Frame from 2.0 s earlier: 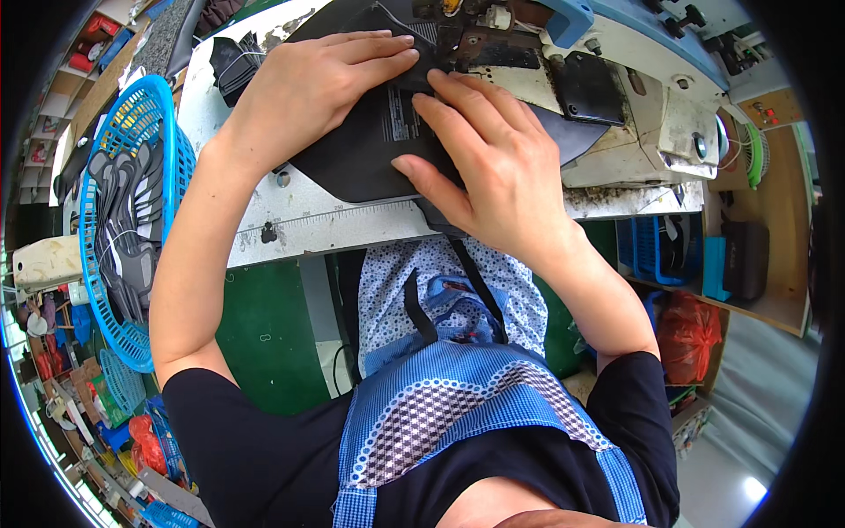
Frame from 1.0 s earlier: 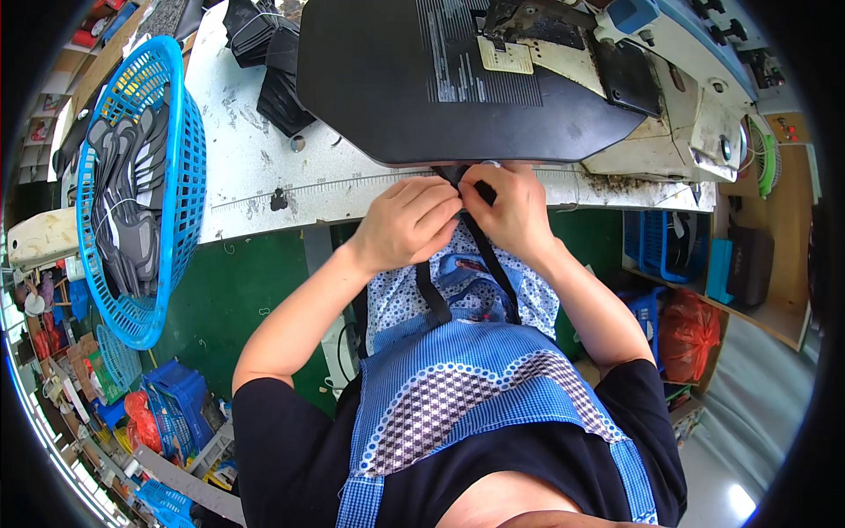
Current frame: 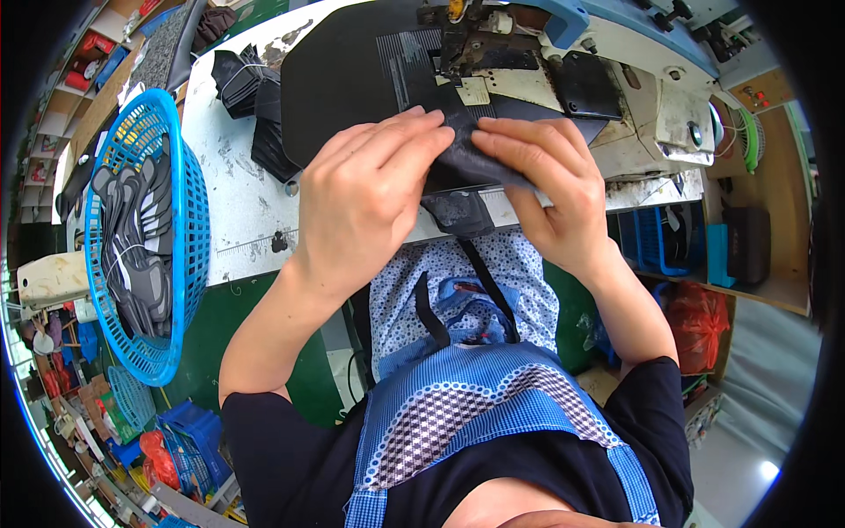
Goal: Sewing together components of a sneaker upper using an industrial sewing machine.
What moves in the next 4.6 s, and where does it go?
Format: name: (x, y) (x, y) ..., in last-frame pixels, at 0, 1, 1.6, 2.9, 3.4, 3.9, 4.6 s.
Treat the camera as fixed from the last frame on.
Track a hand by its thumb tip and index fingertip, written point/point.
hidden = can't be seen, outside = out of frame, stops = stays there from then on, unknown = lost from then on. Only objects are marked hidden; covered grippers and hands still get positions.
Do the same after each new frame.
black shoe upper piece: (462, 143) (461, 125) (430, 80) (270, 99) stops
black shoe upper piece: (458, 211) (458, 211) (458, 211) (442, 209) (454, 213) (489, 111) (468, 124)
left hand: (409, 156)/(446, 129) (410, 136)/(451, 98) (367, 96)/(421, 80) (362, 195)/(363, 171) (442, 243)/(446, 222) (484, 271)/(523, 245) (413, 140)/(445, 113)
right hand: (505, 181)/(486, 133) (493, 169)/(477, 129) (444, 167)/(447, 126) (455, 223)/(453, 208) (461, 201)/(465, 192) (546, 150)/(547, 139) (507, 157)/(487, 123)

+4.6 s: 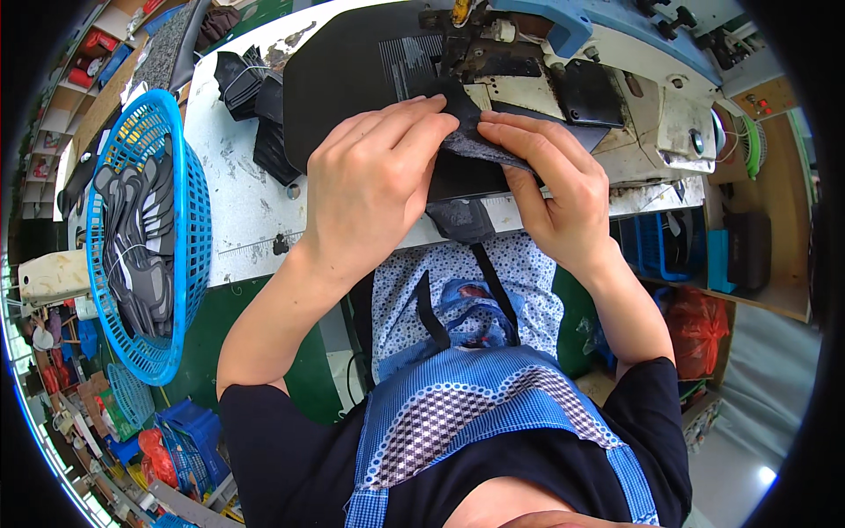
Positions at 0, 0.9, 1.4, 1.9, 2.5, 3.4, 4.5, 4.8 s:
black shoe upper piece: (469, 132) (433, 104) (426, 72) (406, 51) (271, 104) (271, 104) hidden hidden
black shoe upper piece: (461, 218) (461, 218) (461, 218) (461, 218) (439, 213) (470, 149) (438, 107) (430, 85)
left hand: (413, 147)/(446, 121) (390, 125)/(438, 103) (365, 90)/(415, 66) (346, 58)/(380, 34) (419, 241)/(426, 219) (413, 164)/(445, 131) (383, 130)/(440, 108) (366, 97)/(422, 82)
right hand: (507, 165)/(487, 131) (455, 188)/(457, 138) (420, 177)/(432, 119) (451, 181)/(452, 149) (458, 222)/(457, 213) (509, 178)/(484, 135) (464, 185)/(463, 141) (435, 184)/(443, 128)

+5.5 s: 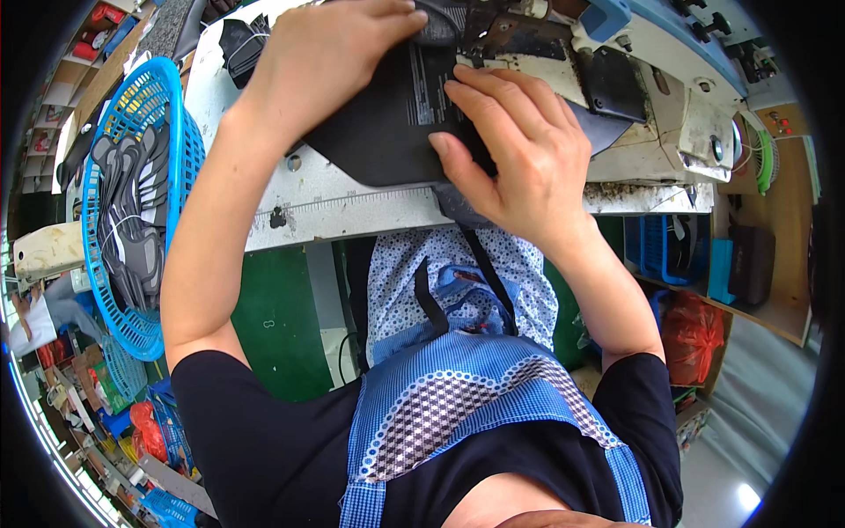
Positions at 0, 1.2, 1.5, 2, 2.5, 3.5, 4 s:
black shoe upper piece: (433, 26) (271, 66) (271, 66) (271, 66) (271, 66) hidden hidden
black shoe upper piece: (456, 205) (445, 192) (466, 198) (484, 165) (487, 110) (457, 67) (442, 35)
left hand: (374, 36)/(413, 12) (434, 233)/(435, 222) (454, 236)/(454, 203) (444, 166)/(477, 120) (416, 122)/(468, 86) (399, 100)/(464, 82) (373, 59)/(440, 39)
right hand: (445, 140)/(460, 93) (453, 200)/(459, 190) (474, 202)/(479, 196) (522, 185)/(500, 145) (517, 145)/(501, 104) (478, 158)/(484, 115) (438, 147)/(455, 96)

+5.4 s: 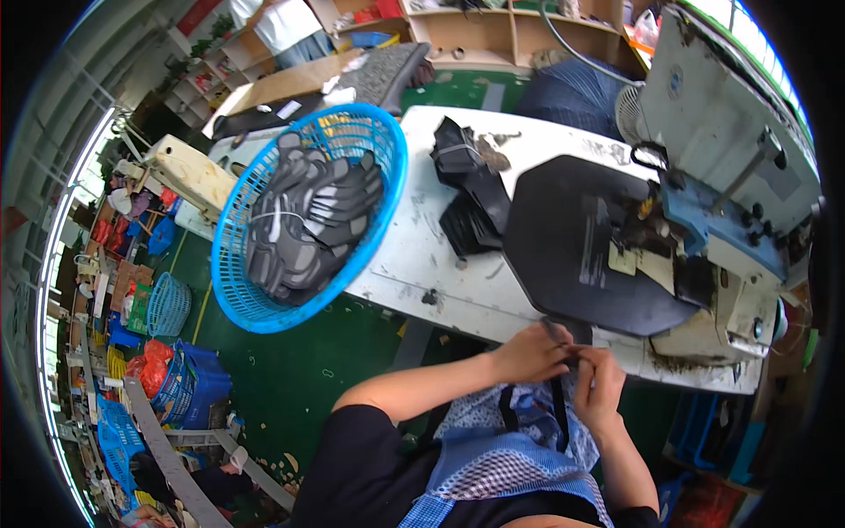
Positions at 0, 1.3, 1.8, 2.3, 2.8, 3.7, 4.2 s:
black shoe upper piece: (573, 343) (615, 278) (612, 241) (606, 214) (567, 173) (496, 189) (496, 189)
black shoe upper piece: hidden (577, 335) (577, 335) (577, 335) (577, 335) (614, 292) (605, 276)
left hand: (557, 371)/(573, 348) (568, 271)/(603, 256) (563, 244)/(598, 242) (555, 213)/(592, 212) (524, 165)/(542, 154) (556, 379)/(575, 366) (575, 279)/(595, 262)
right hand: (594, 354)/(595, 344) (597, 328)/(613, 293) (586, 313)/(605, 276) (564, 301)/(594, 256) (591, 319)/(604, 295) (621, 342)/(622, 329) (611, 314)/(611, 288)

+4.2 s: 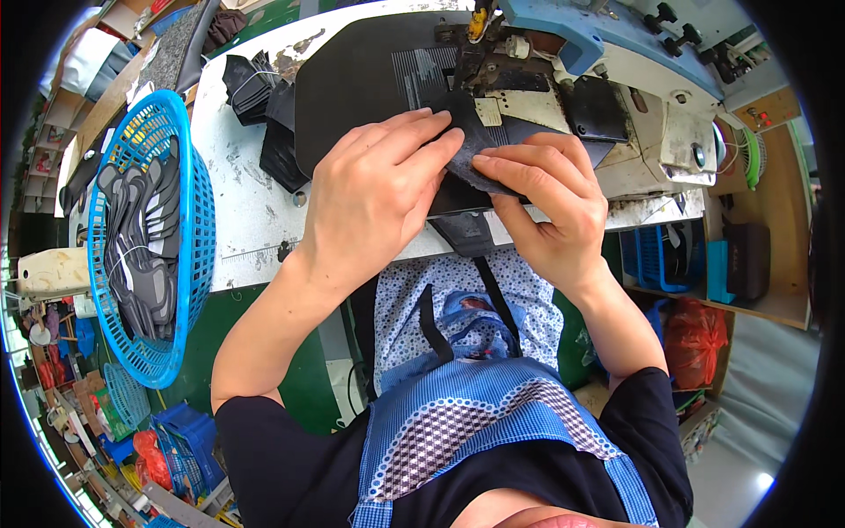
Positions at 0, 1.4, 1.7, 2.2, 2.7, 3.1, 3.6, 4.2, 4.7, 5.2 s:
black shoe upper piece: (471, 148) (444, 85) (431, 66) (417, 58) (284, 108) (284, 108) (284, 108) (284, 108) hidden hidden
black shoe upper piece: (463, 232) (463, 232) (463, 232) (463, 232) (456, 230) (448, 225) (445, 221) (472, 143) (489, 152) (486, 144)
left hand: (430, 167)/(449, 135) (396, 115)/(441, 95) (388, 105)/(433, 83) (362, 79)/(404, 52) (361, 189)/(358, 162) (434, 257)/(439, 241) (440, 252)/(440, 240) (465, 229)/(481, 187) (452, 190)/(470, 135) (434, 164)/(466, 119)
right hand: (500, 193)/(483, 162) (448, 197)/(456, 138) (436, 191)/(449, 130) (469, 191)/(468, 161) (463, 247)/(468, 226) (464, 240)/(463, 231) (462, 228)/(466, 224) (517, 223)/(514, 193) (521, 181)/(508, 155) (519, 172)/(511, 144)

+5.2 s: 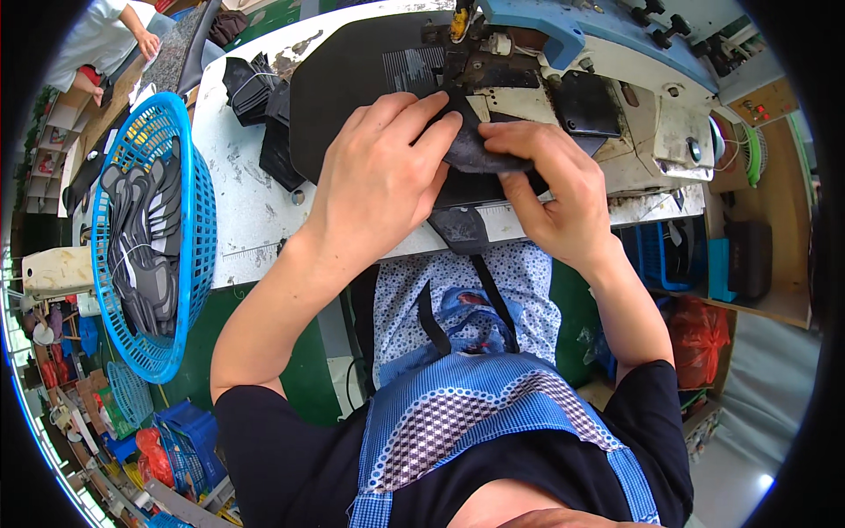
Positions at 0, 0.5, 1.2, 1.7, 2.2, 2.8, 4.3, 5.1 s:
black shoe upper piece: (473, 140) (454, 132) (434, 79) (415, 60) (277, 103) stops
black shoe upper piece: (459, 228) (459, 228) (459, 228) (459, 228) (444, 221) (439, 221) (474, 136) (440, 113)
left hand: (424, 161)/(455, 116) (415, 164)/(460, 125) (369, 107)/(425, 87) (380, 92)/(417, 65) (311, 150)/(313, 129) (428, 258)/(435, 245) (420, 151)/(452, 112) (401, 148)/(451, 123)
right hand: (507, 167)/(498, 140) (489, 197)/(484, 156) (438, 186)/(437, 138) (441, 171)/(442, 132) (453, 242)/(457, 229) (454, 234)/(458, 228) (509, 176)/(490, 139) (469, 201)/(472, 154)

